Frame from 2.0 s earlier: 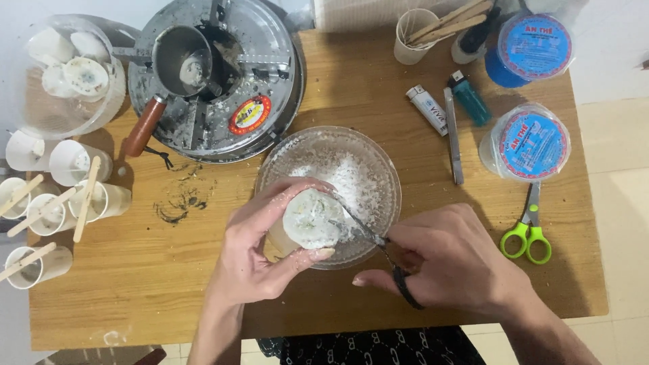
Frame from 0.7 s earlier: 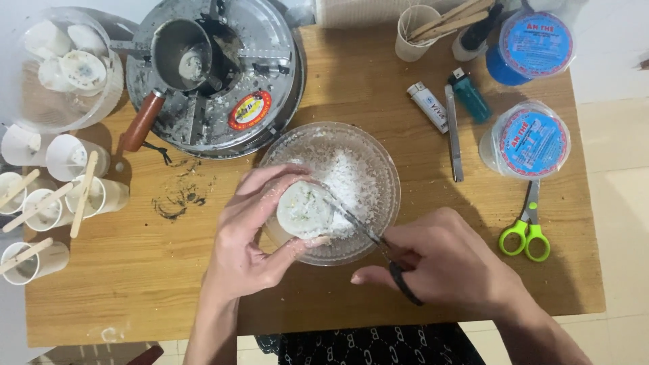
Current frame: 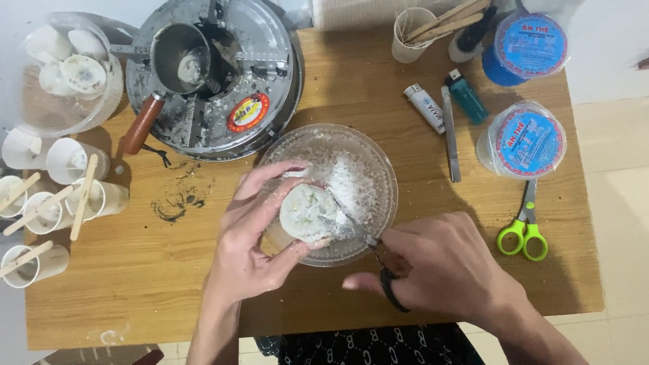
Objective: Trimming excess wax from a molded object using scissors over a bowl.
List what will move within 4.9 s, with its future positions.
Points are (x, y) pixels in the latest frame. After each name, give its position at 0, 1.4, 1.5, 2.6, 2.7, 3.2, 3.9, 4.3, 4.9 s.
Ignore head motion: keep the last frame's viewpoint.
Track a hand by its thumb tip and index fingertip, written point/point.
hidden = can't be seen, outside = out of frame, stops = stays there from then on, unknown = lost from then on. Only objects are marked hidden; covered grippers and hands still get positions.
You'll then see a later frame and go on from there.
white wax candle: (305, 214) (304, 212) (303, 217) (324, 217) (317, 212) (306, 211) (317, 245) (346, 227) (327, 218)
black-handled scissors: (371, 241) (367, 240) (368, 239) (380, 209) (381, 208) (391, 201) (377, 174) (378, 192) (357, 175)
left hand: (322, 239)/(303, 178) (315, 235)/(294, 177) (312, 236)/(294, 181) (326, 245)/(333, 198) (322, 231)/(326, 191) (303, 234)/(312, 186) (333, 271)/(313, 219) (337, 235)/(341, 204) (311, 226)/(309, 200)
right hand: (349, 282)/(413, 268) (346, 269)/(407, 270) (350, 263)/(408, 261) (439, 182)/(441, 224) (435, 180)/(443, 219) (437, 185)/(455, 204) (392, 199)/(402, 143) (388, 208)/(406, 174) (390, 181)/(396, 154)

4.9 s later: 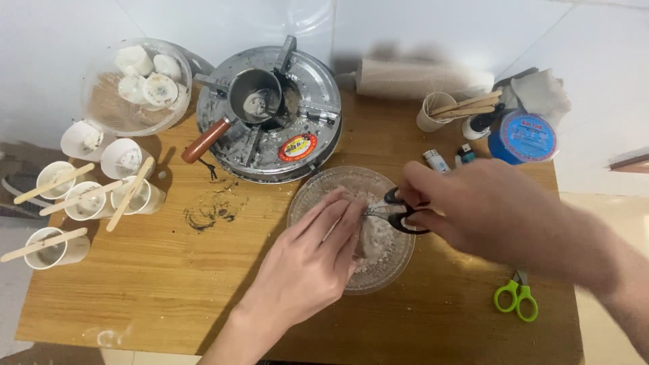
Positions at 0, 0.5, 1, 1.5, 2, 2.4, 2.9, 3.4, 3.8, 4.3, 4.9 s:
white wax candle: (372, 238) (374, 235) (361, 255) (346, 262) (314, 237) (288, 239) (282, 255) (288, 262) (298, 273) (313, 274) (300, 233)
black-handled scissors: (387, 211) (437, 225) (389, 180) (357, 190) (354, 193) (348, 196) (353, 196) (355, 180) (359, 175) stops
left hand: (360, 243)/(356, 222) (361, 238)/(357, 231) (369, 274)/(352, 233) (344, 301)/(350, 255) (288, 247)/(338, 216) (260, 252)/(305, 225) (255, 272)/(310, 233) (269, 280)/(304, 251) (281, 300)/(303, 263) (304, 306)/(336, 257) (311, 261)/(317, 231)
right hand: (415, 221)/(423, 199) (480, 241)/(515, 211) (420, 184)/(444, 173) (378, 198)/(380, 174) (392, 193)/(397, 180) (375, 200)/(389, 193) (372, 199)/(384, 186) (368, 158)/(367, 159) (375, 158)/(375, 160) (377, 154)/(383, 163) (483, 186)/(497, 187)

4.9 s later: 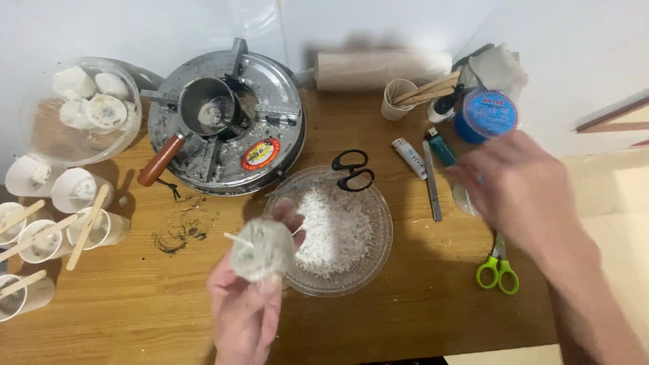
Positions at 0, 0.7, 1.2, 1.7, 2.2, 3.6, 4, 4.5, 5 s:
white wax candle: (263, 250) (297, 231) (301, 238) (310, 231) (315, 233) (302, 228) (311, 225) (314, 235) (320, 236)
slim metal utility knife: (431, 180) (432, 212) (438, 166) (413, 194) (415, 193) (389, 232) (390, 221) (381, 222) (378, 230)
left hand: (277, 278)/(281, 245) (319, 268)/(305, 209) (324, 271)/(299, 210) (335, 264)/(312, 210) (340, 265)/(315, 210) (330, 257)/(303, 199) (316, 246)/(306, 186) (331, 262)/(308, 207) (335, 261)/(316, 211)
right hand: (450, 172)/(463, 170) (447, 175)/(444, 196) (436, 176)/(435, 192) (411, 219)/(399, 209) (417, 237)/(401, 188) (398, 243)/(385, 246) (394, 226)/(377, 221) (379, 234)/(371, 217) (379, 236)/(362, 228)

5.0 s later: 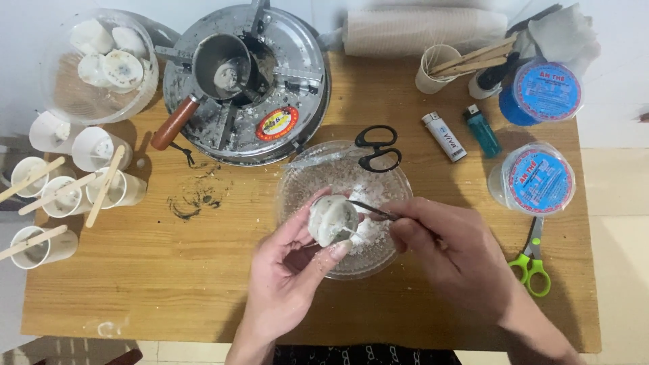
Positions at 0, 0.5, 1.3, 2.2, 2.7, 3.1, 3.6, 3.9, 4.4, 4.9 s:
white wax candle: (333, 220) (333, 221) (338, 222) (342, 225) (334, 220) (338, 223) (338, 226) (342, 227) stops
slim metal utility knife: (398, 219) (363, 226) (372, 232) (368, 223) (371, 236) (368, 232) (361, 227) (362, 221) (374, 236) (367, 220)
left hand: (346, 249)/(330, 192) (347, 252)/(330, 200) (347, 254)/(324, 199) (351, 256)/(333, 206) (342, 249)/(321, 203) (343, 252)/(320, 206) (348, 255)/(326, 210) (348, 258)/(325, 215) (346, 256)/(322, 211) (352, 253)/(331, 210)
right hand: (397, 226)/(380, 214) (367, 233)/(354, 193) (365, 241)/(355, 188) (371, 230)/(354, 190) (360, 245)/(351, 190) (364, 238)/(350, 195) (366, 231)/(349, 198) (368, 231)/(350, 198) (368, 243)/(355, 191) (374, 228)/(358, 193)

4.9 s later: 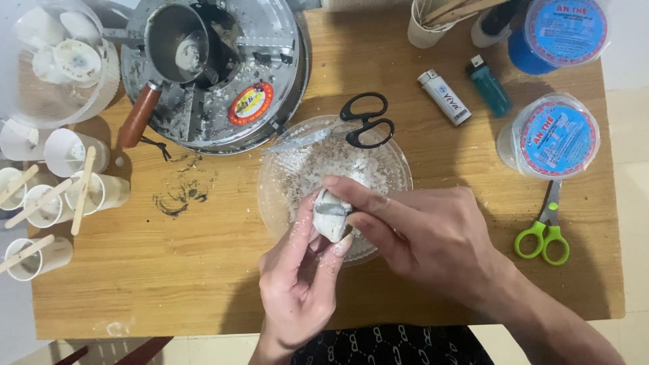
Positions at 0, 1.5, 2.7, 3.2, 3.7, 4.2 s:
slim metal utility knife: (349, 210) (348, 219) (354, 207) (360, 223) (355, 209) (357, 220)
right hand: (358, 218)/(336, 179) (354, 228)/(332, 191) (360, 218)/(338, 176) (353, 233)/(333, 177) (357, 224)/(332, 179) (352, 230)/(330, 180)

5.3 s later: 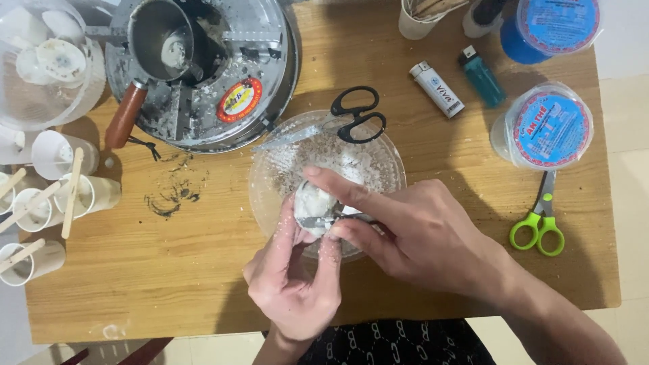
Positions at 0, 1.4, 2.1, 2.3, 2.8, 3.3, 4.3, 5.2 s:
white wax candle: (316, 208) (318, 219) (300, 205) (303, 204) (304, 219) (303, 221) (305, 219) (302, 216)
slim metal utility knife: (350, 218) (349, 214) (352, 214) (354, 214) (336, 231) (343, 241) (333, 219) (331, 217)
left hand: (331, 233)/(288, 204) (328, 246)/(297, 204) (284, 210)/(287, 162) (279, 203)/(306, 173) (268, 197)/(308, 195) (271, 199)/(307, 194) (263, 209)/(300, 191) (260, 201)/(299, 181)
right hand: (343, 231)/(320, 175) (345, 224)/(319, 174) (347, 222)/(319, 177) (352, 224)/(325, 176) (332, 237)/(308, 194) (346, 247)/(314, 194) (341, 226)/(313, 187) (337, 227)/(312, 184)

